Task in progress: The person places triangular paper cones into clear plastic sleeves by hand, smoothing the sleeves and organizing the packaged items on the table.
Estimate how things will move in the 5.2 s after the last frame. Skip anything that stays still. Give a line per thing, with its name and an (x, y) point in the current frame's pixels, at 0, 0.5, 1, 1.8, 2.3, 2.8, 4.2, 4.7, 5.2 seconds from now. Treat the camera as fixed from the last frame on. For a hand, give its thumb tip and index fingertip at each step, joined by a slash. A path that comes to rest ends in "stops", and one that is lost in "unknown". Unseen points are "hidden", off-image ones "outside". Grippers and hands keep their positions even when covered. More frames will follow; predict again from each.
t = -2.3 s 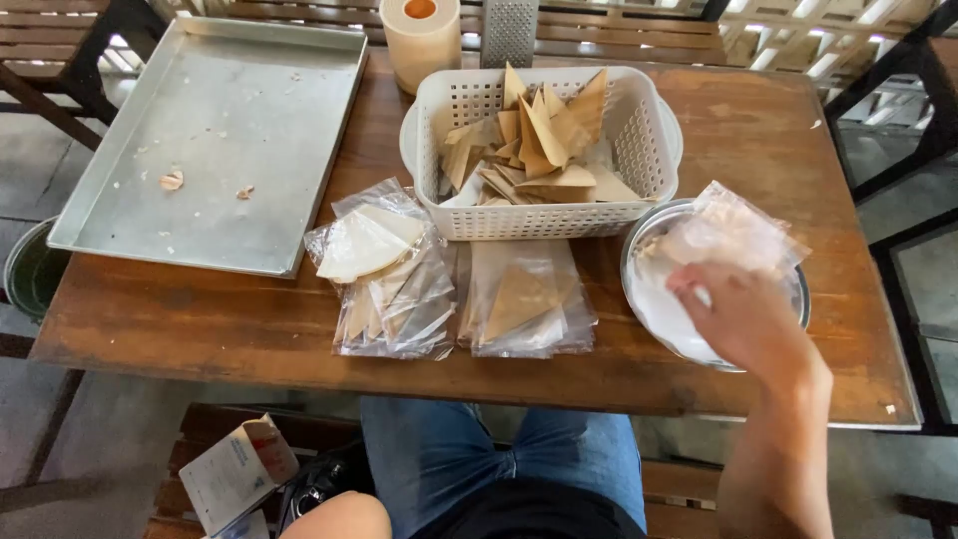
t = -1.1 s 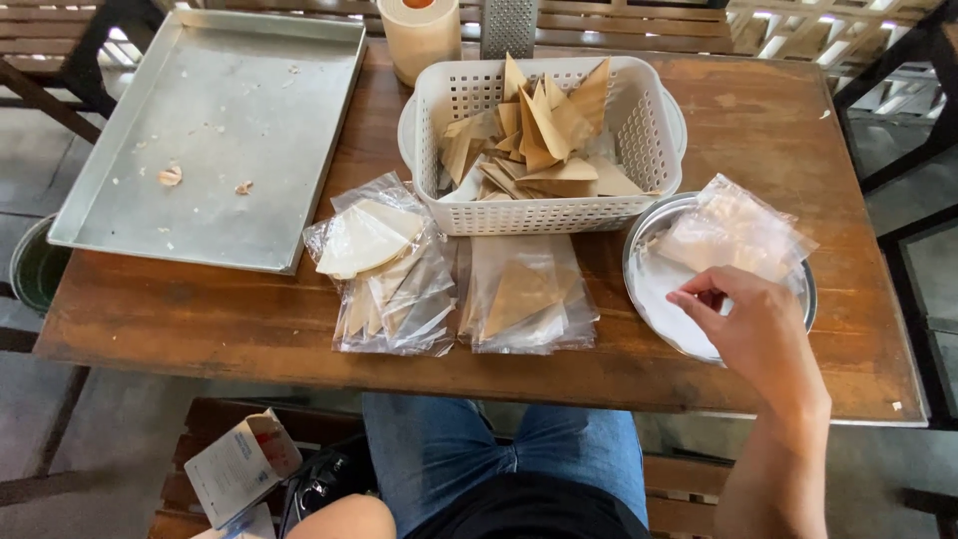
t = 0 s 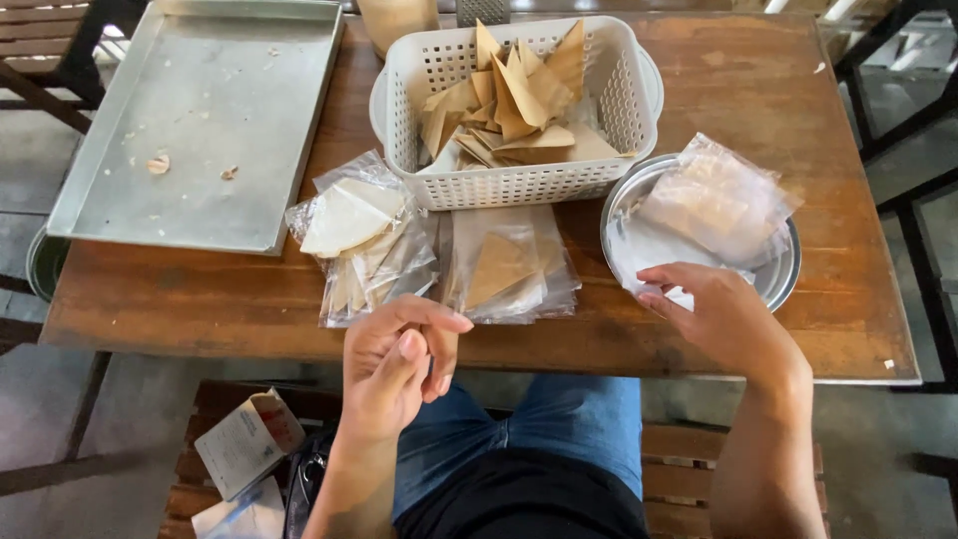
clear plastic sleeve: (674, 266) (671, 254) (683, 249) (659, 156) (478, 215) (477, 212) (509, 198) (500, 197) (491, 186)
brown triangular paper cone: hidden hidden hidden hidden (549, 83) (602, 85) (516, 91) (482, 163) (481, 191)
left hand: (414, 340)/(464, 331) (491, 262)/(516, 265) (652, 227)/(642, 197) (627, 167)/(629, 139) (477, 170)/(466, 163) (485, 206)/(477, 187) (492, 192)/(501, 182) (488, 178)/(490, 175) (456, 168)/(472, 151)
right hand: (642, 294)/(639, 286) (693, 229)/(689, 226) (671, 214)/(677, 191) (611, 117)/(616, 80) (511, 124)/(527, 132) (624, 92)/(632, 96) (533, 101)/(530, 70) (496, 141)/(493, 138) (498, 152)/(502, 145)

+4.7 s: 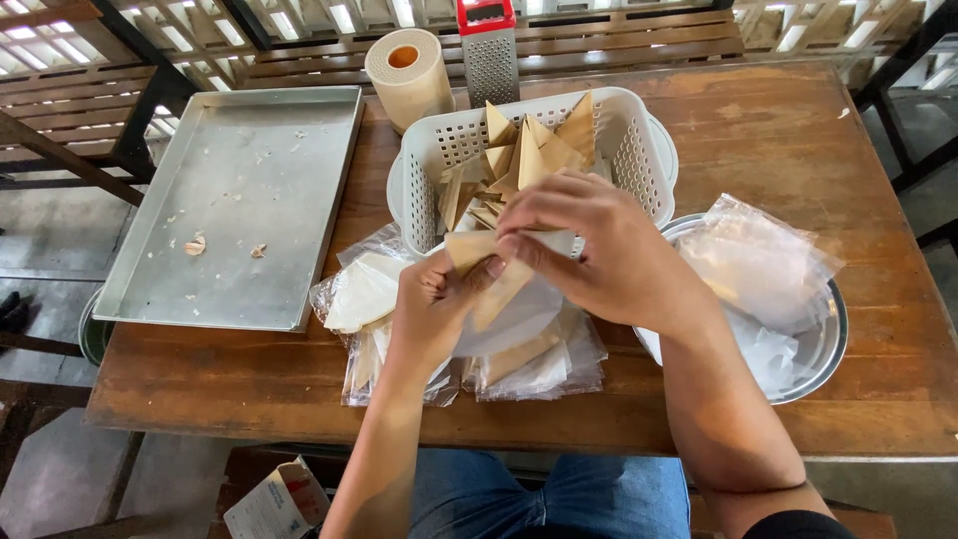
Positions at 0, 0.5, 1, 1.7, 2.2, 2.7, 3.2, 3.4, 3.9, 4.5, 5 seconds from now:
clear plastic sleeve: (512, 299) (495, 306) (445, 317) (484, 381) (509, 351) (512, 337) (459, 353) stops
brown triangular paper cone: (491, 269) (490, 305) (491, 323) (496, 403) (518, 363) (521, 337) (507, 347) stops
left hand: (500, 270)/(503, 264) (467, 271)/(483, 245) (483, 309)/(489, 281) (482, 348)/(492, 365) (498, 317)/(510, 332) (488, 297)/(497, 326) (456, 346)/(451, 336) (503, 364)/(493, 327) (525, 374)/(520, 338) (523, 374)/(519, 338) (546, 388)/(542, 342)
right hand: (505, 247)/(501, 243) (506, 259)/(511, 252) (514, 246)/(516, 237) (539, 283)/(540, 265) (533, 266)/(538, 250) (530, 279)/(537, 269) (639, 316)/(642, 280) (652, 362)/(660, 315) (667, 367)/(662, 341) (691, 357)/(681, 327) (708, 336)/(713, 315)

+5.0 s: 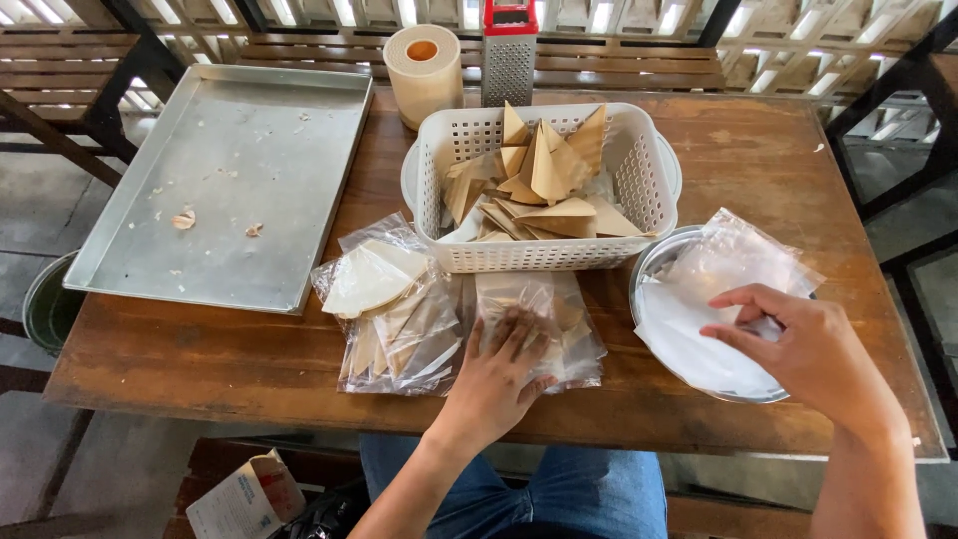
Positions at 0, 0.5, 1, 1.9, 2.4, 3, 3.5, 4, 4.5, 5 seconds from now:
clear plastic sleeve: (700, 329) (724, 322) (639, 307) (562, 363) (542, 357) (537, 356) (539, 356) (530, 357) (532, 356) (536, 352)
brown triangular paper cone: (546, 166) (546, 166) (546, 166) (546, 166) (546, 166) (561, 141) (635, 184) (648, 227) (651, 231) (601, 252)
left hand: (551, 378)/(549, 333) (552, 377)/(544, 335) (619, 417)/(598, 312) (546, 357)/(553, 355) (525, 346)/(527, 342) (520, 336)/(525, 341) (512, 337)/(520, 335) (505, 332)/(514, 329) (507, 333)/(514, 323) (512, 338)/(518, 337)
right hand: (710, 333)/(715, 314) (757, 281)/(760, 256) (624, 365)/(601, 322) (567, 334)/(578, 338) (546, 208)/(539, 191) (571, 153)/(574, 132) (639, 231)/(645, 153) (639, 241)/(677, 165) (658, 241)/(674, 217) (611, 261)/(616, 235)

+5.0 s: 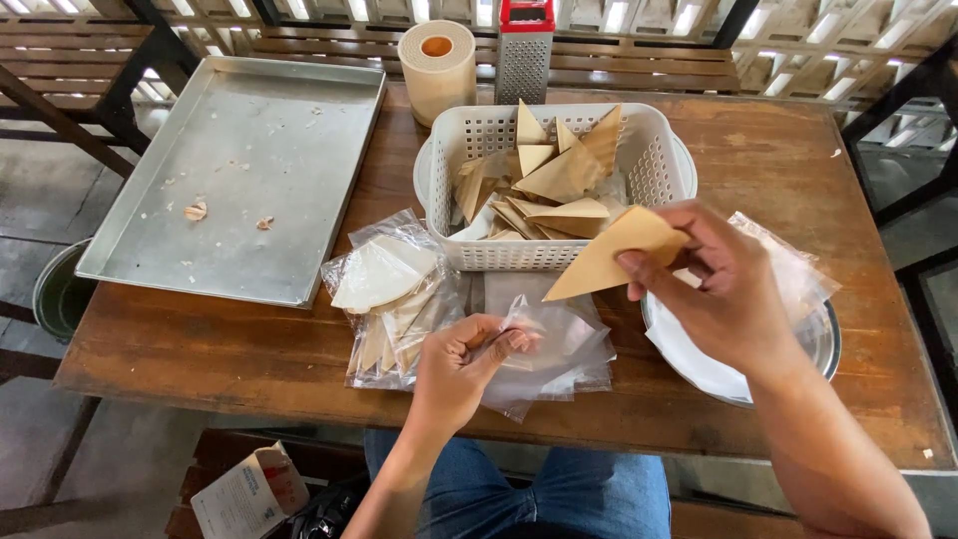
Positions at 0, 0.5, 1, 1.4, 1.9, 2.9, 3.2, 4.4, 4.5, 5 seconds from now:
clear plastic sleeve: (548, 353) (550, 355) (546, 362) (541, 366) (534, 367) (557, 334) (571, 317) (573, 346) (570, 350) (527, 366)
brown triangular paper cone: (617, 255) (593, 268) (555, 295) (540, 296) (528, 332) (546, 351) (565, 352) (558, 374) (555, 378) (528, 385)
left hand: (524, 339)/(529, 338) (525, 341)/(533, 340) (544, 351)/(541, 343) (540, 345)/(536, 344) (527, 343)/(525, 345) (536, 364)/(521, 358) (540, 369)/(541, 344) (519, 393)/(529, 371) (519, 397)/(530, 380) (502, 404)/(508, 395)
right hand: (627, 264)/(633, 238) (604, 276)/(606, 257) (587, 291)/(562, 271) (584, 282)/(565, 259) (553, 314)/(536, 313) (567, 324)/(565, 316) (591, 302)/(586, 288) (630, 257)/(625, 252) (621, 257)/(616, 254) (586, 282)/(575, 270)

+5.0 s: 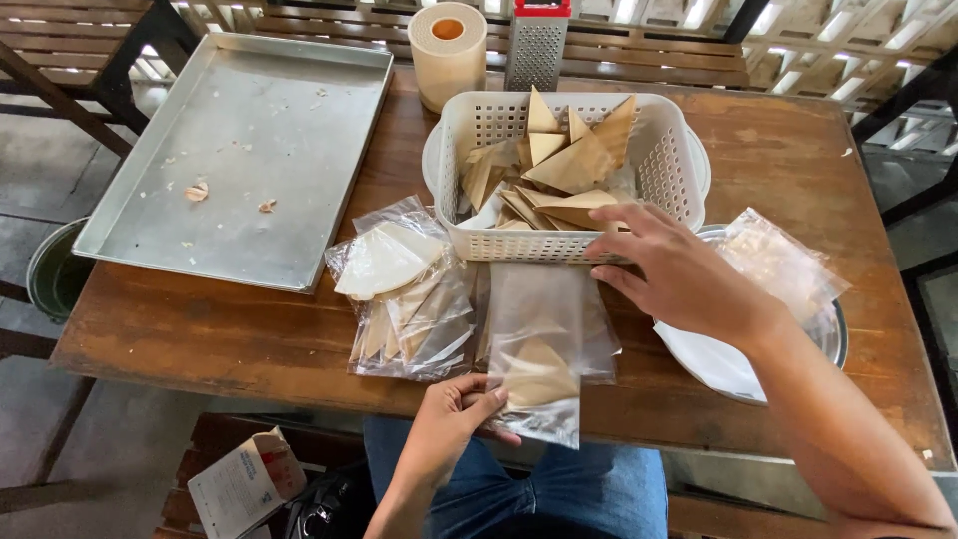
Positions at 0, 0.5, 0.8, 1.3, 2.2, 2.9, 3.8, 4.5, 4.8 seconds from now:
clear plastic sleeve: (534, 356) (536, 344) (535, 325) (541, 314) (550, 300) stops
brown triangular paper cone: (536, 376) (536, 367) (533, 341) (541, 316) (554, 303) stops
left hand: (509, 394)/(514, 385) (510, 378)/(506, 360) (511, 353)/(502, 337) (530, 342)/(517, 327) (578, 340)/(569, 286) (578, 348)/(572, 289) (585, 358)/(580, 299) stops
right hand: (599, 272)/(588, 261) (576, 253)/(573, 238) (577, 240)/(574, 226) (571, 275)/(573, 253) (714, 320)/(700, 278) (709, 359)/(696, 330) (712, 358)/(709, 361) (724, 343)/(719, 346) (764, 317)/(755, 312)

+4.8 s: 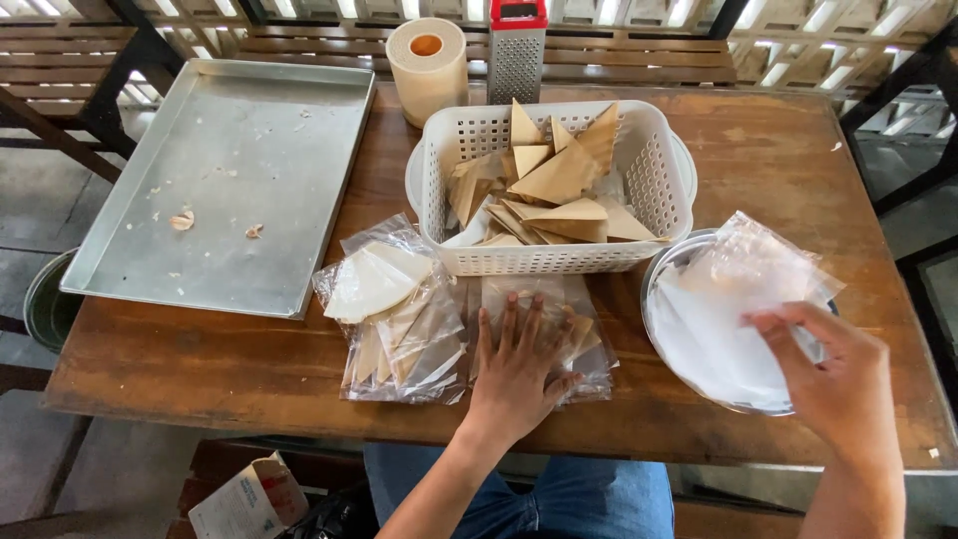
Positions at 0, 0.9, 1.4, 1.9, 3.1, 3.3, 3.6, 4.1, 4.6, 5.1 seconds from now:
clear plastic sleeve: (716, 329) (617, 360) (567, 411) (549, 402) (545, 400) (544, 394) stops
brown triangular paper cone: (570, 219) (570, 219) (570, 219) (565, 222) (666, 240) (660, 254) (621, 274) (595, 302) (571, 314) (554, 326)
left hand: (580, 377)/(574, 314) (570, 387)/(575, 378) (555, 388)/(556, 368) (547, 367)/(552, 371) (533, 370)/(535, 368) (533, 365)/(535, 353) (533, 365)/(536, 353) (539, 368)/(540, 361) (543, 370)/(548, 364) (544, 373)/(545, 354)
right hand: (757, 327)/(747, 322) (629, 314)/(626, 325) (580, 357)/(586, 358) (579, 237)/(581, 234) (663, 265)/(725, 171) (673, 262)/(693, 206) (642, 280)/(658, 225) (617, 304)/(611, 252) (582, 311)/(572, 273) (566, 317)/(567, 291)

